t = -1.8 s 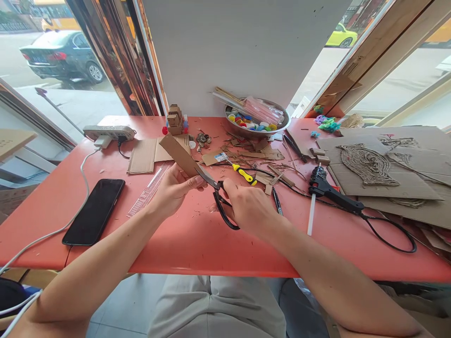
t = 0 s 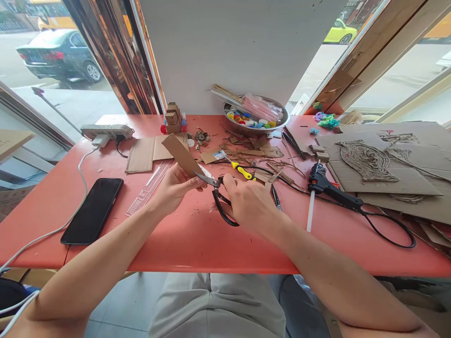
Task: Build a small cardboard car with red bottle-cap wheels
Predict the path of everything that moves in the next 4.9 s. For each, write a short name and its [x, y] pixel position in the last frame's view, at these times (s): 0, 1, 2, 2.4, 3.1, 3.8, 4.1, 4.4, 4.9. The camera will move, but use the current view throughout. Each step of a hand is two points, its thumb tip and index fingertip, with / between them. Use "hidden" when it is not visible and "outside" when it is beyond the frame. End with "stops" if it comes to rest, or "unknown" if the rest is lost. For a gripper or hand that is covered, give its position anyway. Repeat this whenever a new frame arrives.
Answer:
cardboard strip: [183, 158] [182, 157] [185, 159] [183, 158] [192, 162] [197, 165] [202, 170] [180, 143] [189, 151]
black-handled scissors: [217, 189] [216, 189] [217, 189] [217, 189] [220, 185] [237, 168] [242, 165] [226, 181] [244, 170]
left hand: [208, 179]/[201, 176] [209, 177]/[197, 176] [211, 178]/[204, 180] [210, 178]/[204, 181] [215, 178]/[199, 181] [214, 178]/[204, 184] [215, 174]/[202, 186] [198, 165]/[184, 164] [191, 148]/[178, 166]
right hand: [207, 198]/[224, 189] [208, 198]/[221, 192] [209, 198]/[221, 190] [206, 200]/[221, 191] [213, 192]/[218, 191] [204, 179]/[221, 182] [210, 171]/[225, 174] [223, 184]/[231, 182] [242, 177]/[251, 166]

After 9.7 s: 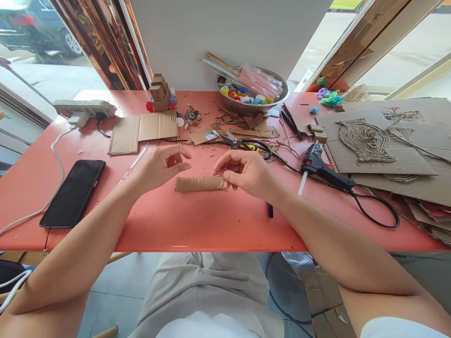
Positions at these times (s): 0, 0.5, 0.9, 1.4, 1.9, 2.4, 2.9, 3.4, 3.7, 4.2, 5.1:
cardboard strip: [201, 184] [203, 186] [200, 183] [200, 184] [201, 184] [201, 177] [211, 168] stops
left hand: [190, 167]/[190, 164] [210, 174]/[208, 183] [160, 134]/[158, 149] [183, 157]/[184, 160] [188, 176]/[188, 181] [191, 171]/[184, 174] [221, 180]/[210, 174] [217, 164]/[206, 158] [211, 163]/[206, 159] stops
right hand: [219, 177]/[216, 173] [198, 185]/[215, 169] [211, 172]/[214, 177] [216, 189]/[207, 182] [216, 184]/[214, 184] [211, 184]/[221, 185] [207, 167]/[217, 159] [210, 164]/[211, 159] [209, 166]/[211, 157] [207, 167]/[209, 158] [207, 167]/[214, 160]

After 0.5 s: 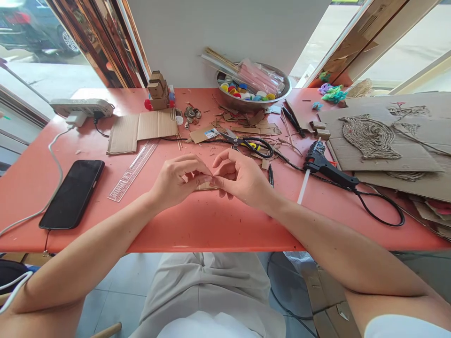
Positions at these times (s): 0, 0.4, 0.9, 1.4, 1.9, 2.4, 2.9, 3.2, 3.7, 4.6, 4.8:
cardboard strip: [203, 185] [200, 183] [200, 183] [201, 183] [201, 176] [210, 167] stops
left hand: [210, 173]/[208, 182] [158, 133]/[156, 148] [182, 156]/[183, 159] [188, 176]/[188, 180] [190, 170]/[183, 173] [221, 179]/[209, 173] [217, 162]/[206, 157] [210, 162]/[205, 158] stops
right hand: [198, 184]/[215, 168] [211, 171]/[214, 176] [216, 188]/[207, 181] [216, 183]/[214, 183] [211, 184]/[222, 184] [207, 166]/[217, 158] [210, 163]/[211, 157] [208, 165]/[211, 156] [206, 165]/[209, 157] [207, 166]/[213, 159] [209, 165]/[215, 159]

